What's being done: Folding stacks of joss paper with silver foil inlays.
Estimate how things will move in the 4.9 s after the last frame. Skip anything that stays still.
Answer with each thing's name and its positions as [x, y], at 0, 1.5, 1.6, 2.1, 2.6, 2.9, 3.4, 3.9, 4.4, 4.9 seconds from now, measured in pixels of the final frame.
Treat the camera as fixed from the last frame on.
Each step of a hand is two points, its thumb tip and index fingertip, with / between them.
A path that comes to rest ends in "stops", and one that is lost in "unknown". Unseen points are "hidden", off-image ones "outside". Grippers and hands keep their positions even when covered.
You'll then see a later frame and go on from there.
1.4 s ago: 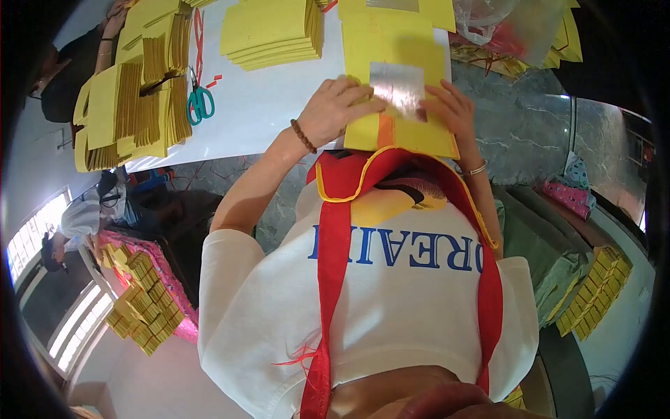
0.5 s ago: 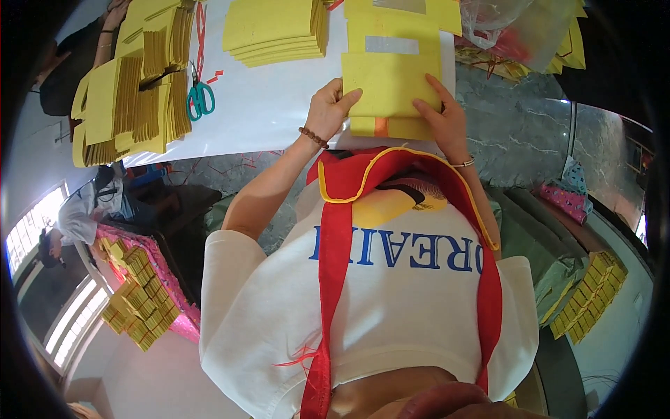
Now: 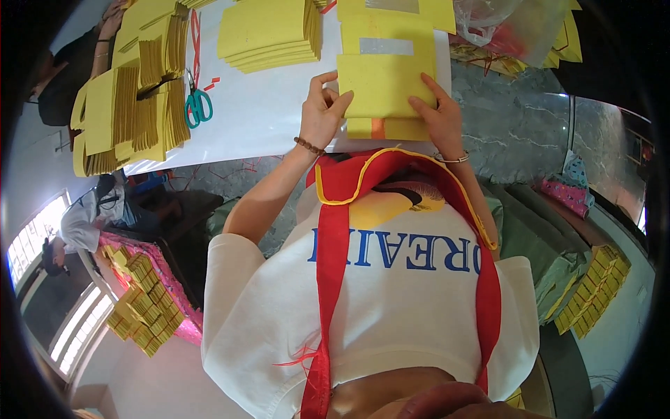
yellow joss paper packet with silver foil: [387, 84] [388, 78] [389, 77] outside [275, 22] [274, 27] [274, 20] [263, 29] stops
left hand: [348, 94]/[340, 82] [390, 115]/[400, 90] [389, 112]/[401, 86] [269, 28]/outside [260, 47]/[276, 22] [272, 61]/[282, 26] [265, 57]/[276, 18] [364, 110]/[348, 69] [355, 97]/[334, 73] [372, 136]/[380, 109]
right hand: [412, 99]/[420, 77] [404, 126]/[412, 97] [420, 116]/[421, 92] [458, 113]/[440, 101] [452, 107]/[434, 100] [450, 106]/[436, 100] [439, 105]/[440, 92] [457, 104]/[453, 86] [455, 102]/[441, 81] [453, 113]/[440, 90]

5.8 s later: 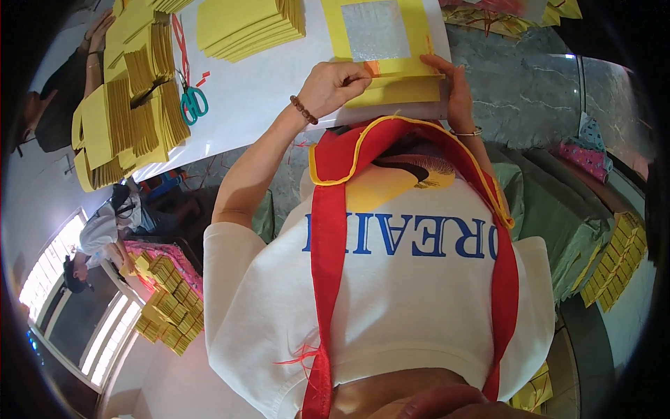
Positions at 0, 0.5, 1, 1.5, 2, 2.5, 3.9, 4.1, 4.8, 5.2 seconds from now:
yellow joss paper packet with silver foil: [380, 38] [379, 38] [379, 37] [380, 38] [380, 37] [379, 36] [384, 56] [386, 64] [382, 48] [380, 48]
left hand: [367, 83]/[364, 80] [364, 74]/[362, 76] [362, 74]/[362, 77] [376, 92]/[388, 66] [366, 112]/[394, 81] [369, 101]/[385, 83] [348, 93]/[364, 79] [354, 98]/[357, 87] [346, 54]/[342, 61] [344, 50]/[340, 55]
right hand: [462, 65]/[425, 58] [434, 73]/[423, 58] [423, 81]/[423, 58] [427, 68]/[425, 55] [430, 59]/[426, 54] [432, 57]/[426, 52] [428, 90]/[427, 73] [421, 100]/[419, 83] [416, 60]/[419, 38] [413, 53]/[416, 33]

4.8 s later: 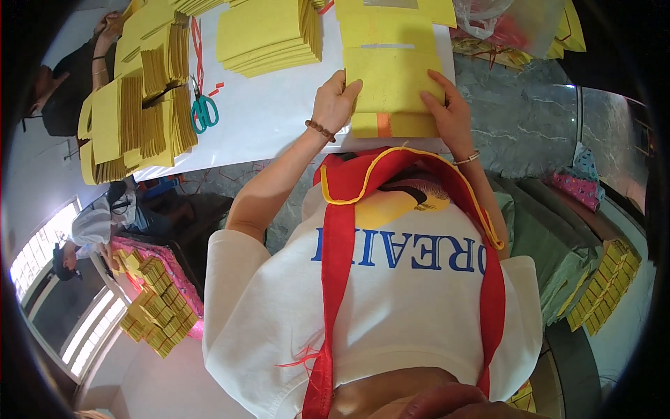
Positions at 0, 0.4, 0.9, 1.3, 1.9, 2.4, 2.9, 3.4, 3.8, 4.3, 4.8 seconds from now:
yellow joss paper packet with silver foil: [392, 80] [389, 78] [394, 77] [390, 77] [394, 76] [392, 72] [396, 60] [272, 25] [275, 28] [271, 24] [256, 28]
left hand: [357, 83]/[353, 89] [356, 79]/[351, 83] [397, 91]/[394, 63] [406, 110]/[411, 75] [397, 119]/[406, 87] [394, 114]/[403, 88] [375, 83]/[391, 62] [253, 46]/[265, 22] [258, 57]/[274, 28] [256, 58]/[269, 24] [355, 117]/[369, 94]
right hand: [422, 95]/[428, 73] [420, 87]/[424, 67] [419, 87]/[424, 69] [417, 91]/[428, 69] [399, 135]/[405, 102] [425, 124]/[422, 99] [473, 92]/[458, 76] [464, 95]/[449, 84] [460, 95]/[446, 87] [438, 107]/[439, 91] [431, 107]/[433, 89]

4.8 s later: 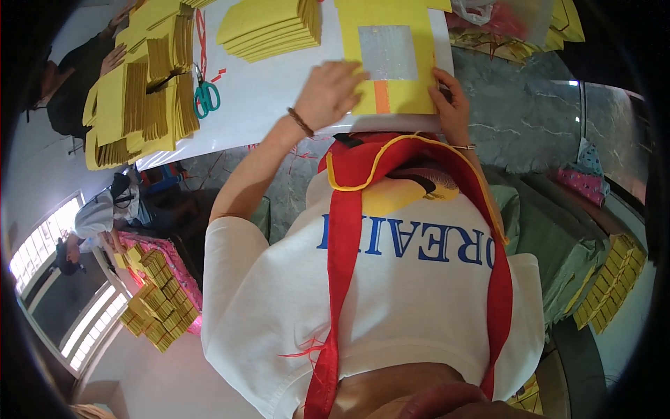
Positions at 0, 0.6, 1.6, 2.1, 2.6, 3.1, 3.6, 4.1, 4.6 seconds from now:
yellow joss paper packet with silver foil: [389, 59] [390, 59] [391, 56] [390, 54] [390, 54] [391, 54] [395, 76] [394, 58] [390, 56]
left hand: [356, 98]/[368, 74] [370, 99]/[371, 93] [368, 93]/[364, 91] [366, 90]/[362, 92] [363, 86]/[364, 87] [356, 84]/[370, 61] [353, 102]/[370, 89] [360, 66]/[350, 75] [360, 62]/[357, 65]
right hand: [432, 90]/[433, 72] [448, 82]/[431, 78] [451, 81]/[431, 77] [451, 81]/[430, 75] [426, 90]/[429, 75] [427, 90]/[433, 75] [428, 112]/[423, 95] [425, 74]/[429, 58] [422, 65]/[427, 47]

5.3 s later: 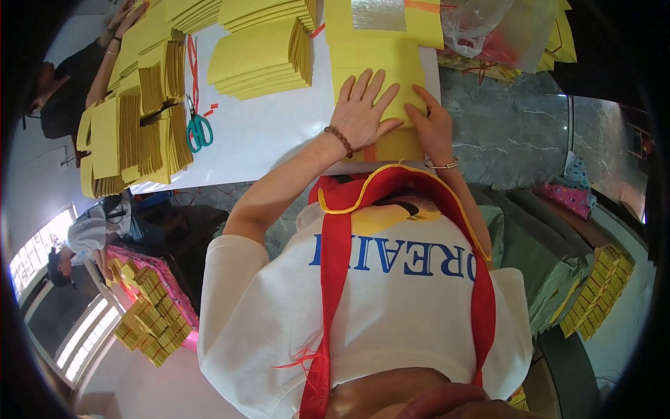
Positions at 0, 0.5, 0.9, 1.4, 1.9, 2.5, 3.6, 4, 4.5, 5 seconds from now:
yellow joss paper packet with silver foil: [381, 96] [380, 96] [383, 98] [269, 39] [266, 44] [264, 39] stops
left hand: [398, 120]/[397, 85] [391, 125]/[395, 92] [388, 125]/[400, 101] [260, 54]/[277, 25] [264, 63]/[274, 41] [266, 64]/[268, 49] [267, 68]/[266, 48] [267, 69]/[266, 50] [271, 77]/[271, 50] [271, 75]/[272, 49]
right hand: [410, 105]/[416, 87] [384, 132]/[399, 98] [420, 123]/[411, 96] [451, 89]/[435, 77] [297, 57]/[295, 43] [299, 74]/[296, 36] [305, 72]/[297, 24] [301, 69]/[290, 29] [301, 69]/[292, 31] [300, 72]/[285, 35]

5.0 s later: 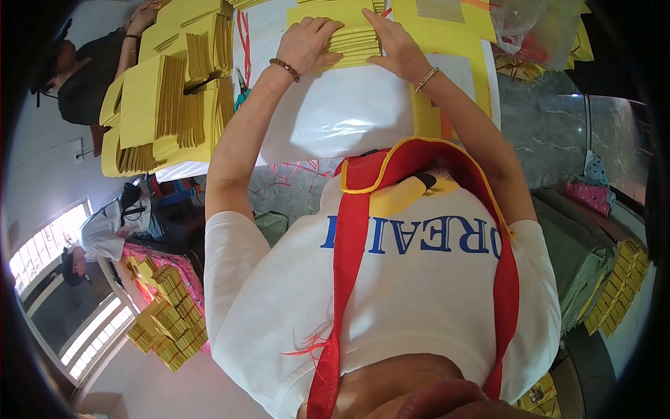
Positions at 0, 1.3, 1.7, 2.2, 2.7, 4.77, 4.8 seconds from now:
stack of folded yellow joss paper: [336, 35] [334, 36] [333, 34] [335, 35] [332, 38] outside outside
left hand: [336, 53]/[340, 26] [312, 37]/[289, 42] [311, 34]/[316, 38] [313, 37]/[306, 39] [311, 51]/[289, 35] outside outside
right hand: [368, 52]/[364, 10] [367, 31]/[374, 22] [369, 34]/[376, 21] [371, 34]/[369, 25] [362, 30]/[371, 15] outside outside

